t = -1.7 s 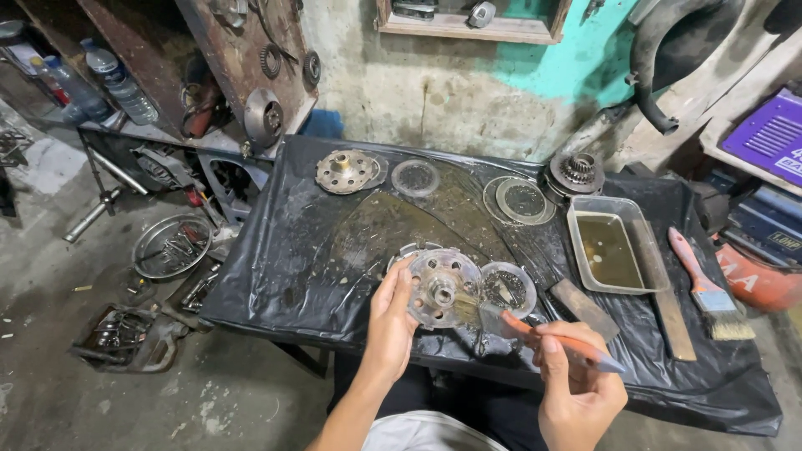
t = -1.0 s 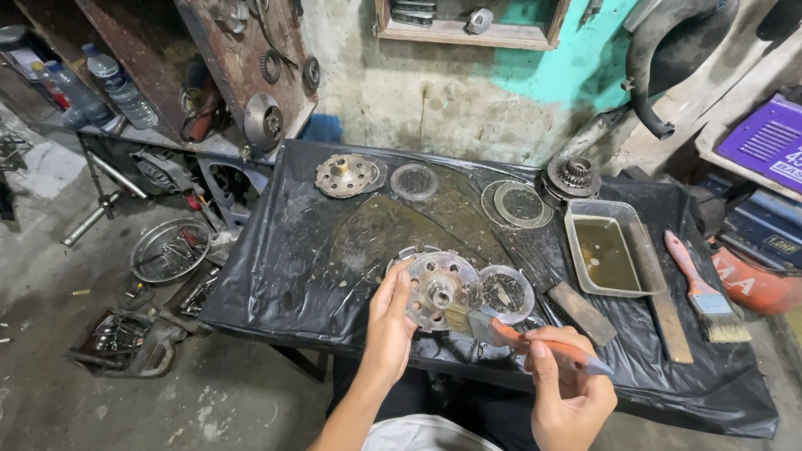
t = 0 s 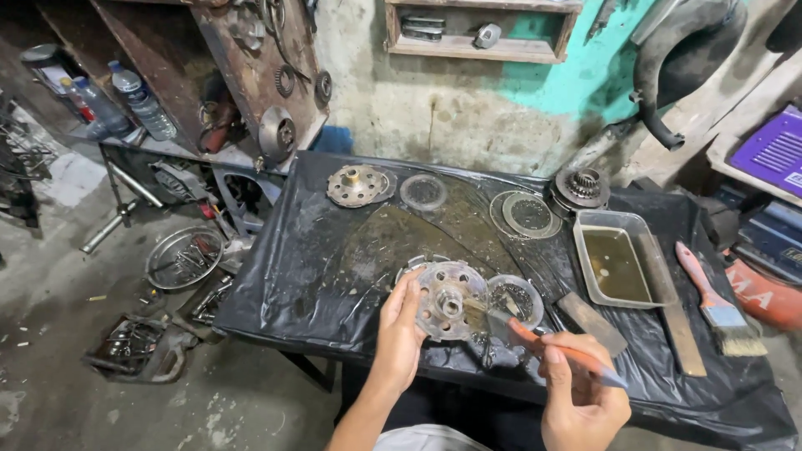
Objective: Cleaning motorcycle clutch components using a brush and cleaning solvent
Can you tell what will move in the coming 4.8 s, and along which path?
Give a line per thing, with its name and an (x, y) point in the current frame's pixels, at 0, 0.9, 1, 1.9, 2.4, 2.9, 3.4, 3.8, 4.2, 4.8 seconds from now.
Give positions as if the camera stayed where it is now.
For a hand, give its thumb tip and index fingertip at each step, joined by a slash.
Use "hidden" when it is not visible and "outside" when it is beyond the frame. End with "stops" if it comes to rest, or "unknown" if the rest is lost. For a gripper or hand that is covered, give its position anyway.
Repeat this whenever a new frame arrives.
round perforated metal clutch plate with hub: (450, 301) (450, 300) (451, 301) (449, 299) (448, 303) (451, 303) (452, 303) (452, 304) (455, 306) (460, 313)
orange-handled paintbrush with blue tip: (541, 342) (534, 346) (522, 352) (541, 337) (540, 340) (552, 333) (556, 338) (554, 328) (552, 335) (562, 333)
left hand: (414, 284)/(428, 268) (412, 283)/(429, 269) (412, 286)/(427, 271) (412, 285)/(424, 268) (412, 288)/(418, 272) (414, 287)/(429, 272) (417, 286)/(432, 274) (415, 286)/(434, 275) (420, 288)/(435, 274) (428, 291)/(444, 279)
right hand: (556, 346)/(549, 346) (548, 348)/(539, 348) (536, 353)/(528, 357) (554, 343)/(547, 343) (556, 346)/(548, 347) (572, 336)/(563, 333) (582, 350)/(575, 341) (577, 332)/(567, 330) (572, 337)/(564, 338) (578, 342)/(572, 335)

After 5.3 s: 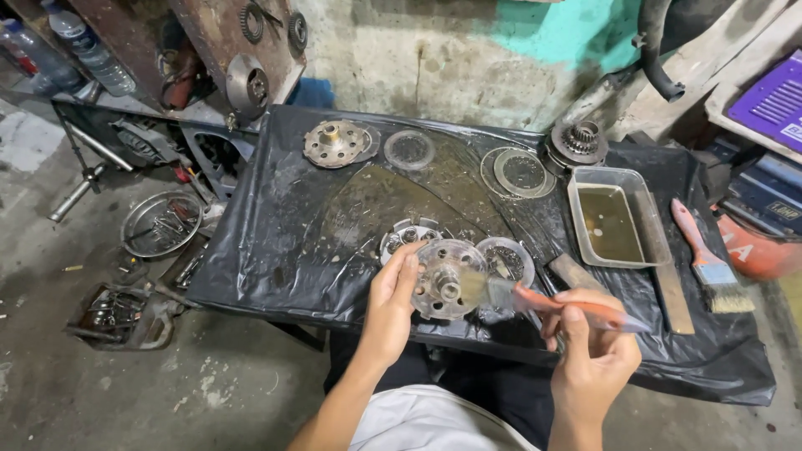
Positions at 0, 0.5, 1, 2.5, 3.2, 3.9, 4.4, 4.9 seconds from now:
round perforated metal clutch plate with hub: (449, 279) (450, 280) (447, 279) (447, 280) (435, 263) (428, 259) (436, 262) (434, 264)
orange-handled paintbrush with blue tip: (551, 304) (553, 306) (551, 313) (557, 296) (544, 305) (529, 305) (538, 304) (544, 301)
left hand: (414, 257)/(431, 244) (414, 259)/(433, 243) (410, 256)/(430, 241) (412, 257)/(431, 245) (394, 255)/(405, 237) (384, 253)/(397, 234) (392, 256)/(403, 237) (392, 257)/(404, 238)
right hand: (573, 303)/(563, 303) (576, 302)/(566, 303) (575, 305)/(564, 312) (583, 301)/(574, 296) (564, 313)/(556, 306) (549, 315)/(541, 309) (560, 313)/(556, 307) (564, 311)/(560, 305)

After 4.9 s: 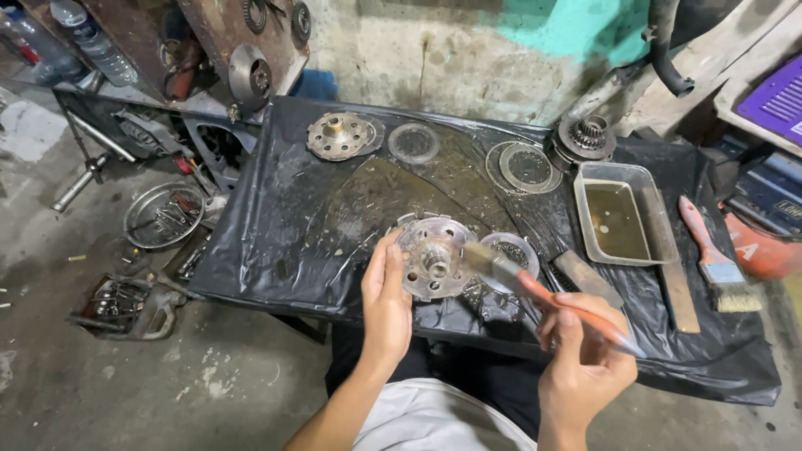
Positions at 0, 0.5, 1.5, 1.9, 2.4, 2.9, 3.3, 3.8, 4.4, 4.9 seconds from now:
round perforated metal clutch plate with hub: (437, 258) (437, 256) (448, 272) (456, 277) (458, 283) (448, 271) (439, 263) (429, 258) stops
orange-handled paintbrush with blue tip: (549, 297) (532, 302) (559, 307) (567, 314) (541, 299) (543, 298) (532, 293) (520, 310) (512, 312) (482, 314)
left hand: (395, 251)/(407, 232) (394, 251)/(404, 233) (411, 254)/(430, 239) (420, 255)/(440, 242) (428, 260)/(447, 245) (411, 254)/(430, 239) (399, 251)/(415, 233) (386, 248)/(402, 229) stops
right hand: (569, 307)/(564, 301) (550, 308)/(543, 305) (581, 312)/(573, 307) (592, 315)/(583, 312) (565, 304)/(563, 302) (567, 302)/(567, 305) (557, 299)/(555, 298) (536, 307)/(533, 315) (524, 319)/(522, 318) (496, 321)/(493, 318)

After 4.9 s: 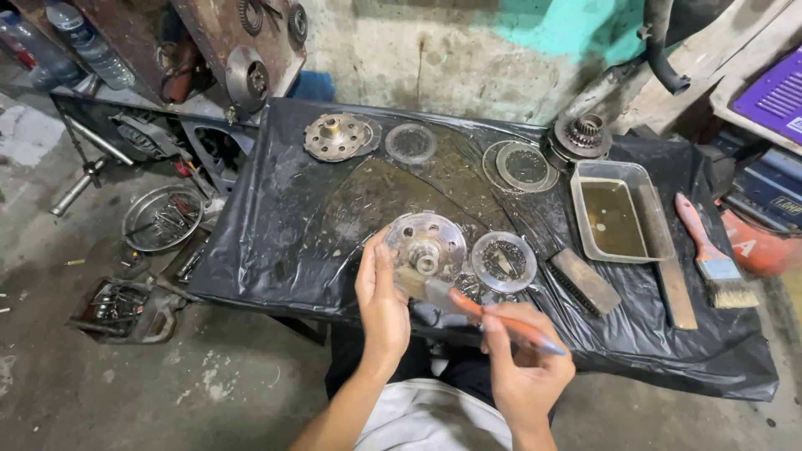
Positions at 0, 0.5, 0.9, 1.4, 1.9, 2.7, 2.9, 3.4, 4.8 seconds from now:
round perforated metal clutch plate with hub: (424, 253) (419, 251) (429, 255) (444, 264) (456, 278) (441, 263) (438, 260) (437, 260) (421, 253)
orange-handled paintbrush with blue tip: (479, 312) (477, 308) (521, 308) (541, 307) (534, 296) (548, 296) (536, 293) (535, 294) (521, 285)
left hand: (380, 248)/(394, 227) (375, 247)/(389, 225) (383, 248)/(396, 227) (403, 250)/(419, 233) (420, 256)/(442, 244) (403, 251)/(422, 234) (398, 249)/(417, 234) (398, 250)/(414, 233) (378, 247)/(394, 224)
right hand: (493, 319)/(490, 317) (490, 309)/(488, 309) (539, 304)/(540, 309) (561, 300)/(559, 304) (551, 301)/(550, 300) (571, 300)/(571, 299) (553, 298)/(553, 299) (552, 297)/(552, 300) (537, 294)/(537, 289)

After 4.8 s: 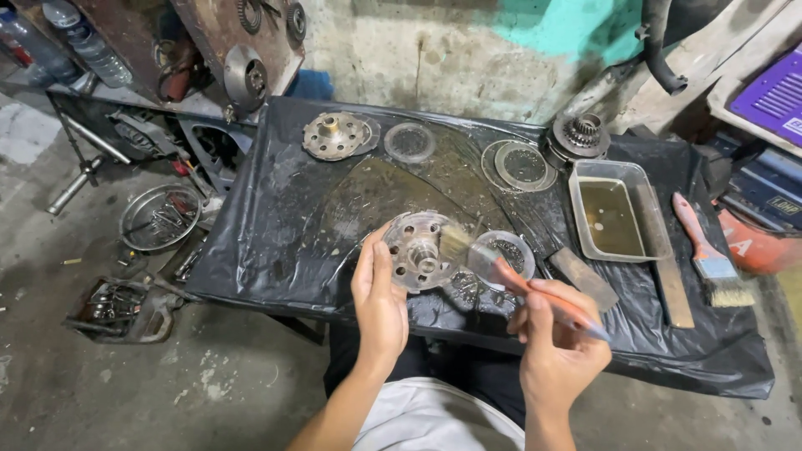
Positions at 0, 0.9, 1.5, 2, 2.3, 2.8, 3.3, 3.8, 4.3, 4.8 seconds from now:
round perforated metal clutch plate with hub: (421, 252) (426, 253) (433, 256) (438, 259) (432, 255) (441, 266) (437, 267) (433, 260) (428, 256) (438, 259)
orange-handled paintbrush with blue tip: (521, 284) (508, 303) (531, 310) (544, 299) (537, 302) (539, 306) (534, 312) (520, 303) (515, 301) (489, 292)
left hand: (379, 245)/(395, 223) (383, 244)/(399, 224) (389, 247)/(403, 229) (398, 249)/(411, 230) (390, 244)/(405, 226) (408, 246)/(431, 237) (405, 248)/(430, 239) (396, 246)/(418, 234) (389, 243)/(410, 230) (405, 258)/(429, 249)
right hand: (537, 293)/(537, 288) (521, 306)/(515, 303) (546, 313)/(543, 311) (563, 308)/(560, 303) (551, 309)/(547, 304) (562, 316)/(551, 306) (559, 323)/(545, 310) (541, 312)/(531, 305) (531, 309)/(523, 303) (507, 282)/(495, 287)

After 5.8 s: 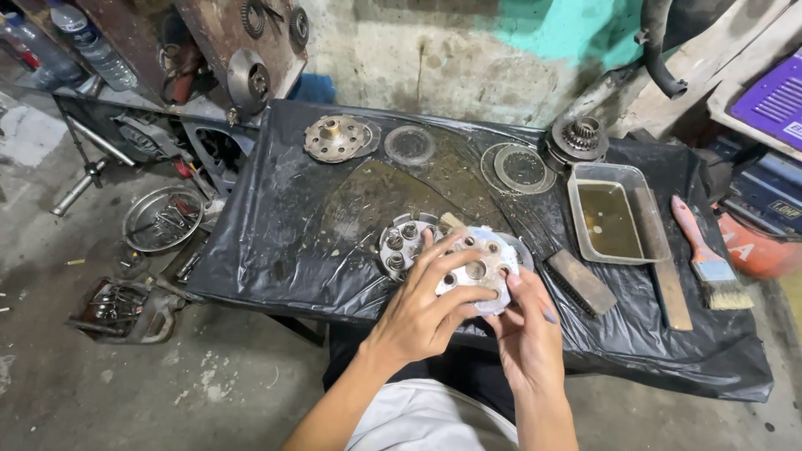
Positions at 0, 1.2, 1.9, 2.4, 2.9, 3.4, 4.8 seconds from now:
round perforated metal clutch plate with hub: (476, 269) (471, 263) (462, 258) (452, 245) stops
orange-handled paintbrush with blue tip: (508, 271) (531, 300) (561, 283) (541, 289) (518, 291) stops
left hand: (474, 308)/(492, 297) (440, 261)/(437, 251) (437, 261)/(430, 262) (421, 251)/(418, 251) (417, 249)/(418, 246) (413, 249)/(413, 244) (415, 248)/(417, 249)
right hand: (512, 277)/(505, 265) (565, 312)/(548, 302) (587, 295)/(574, 285) (559, 309)/(548, 294) (545, 304)/(529, 298) (549, 303)/(539, 290) (548, 313)/(533, 295)

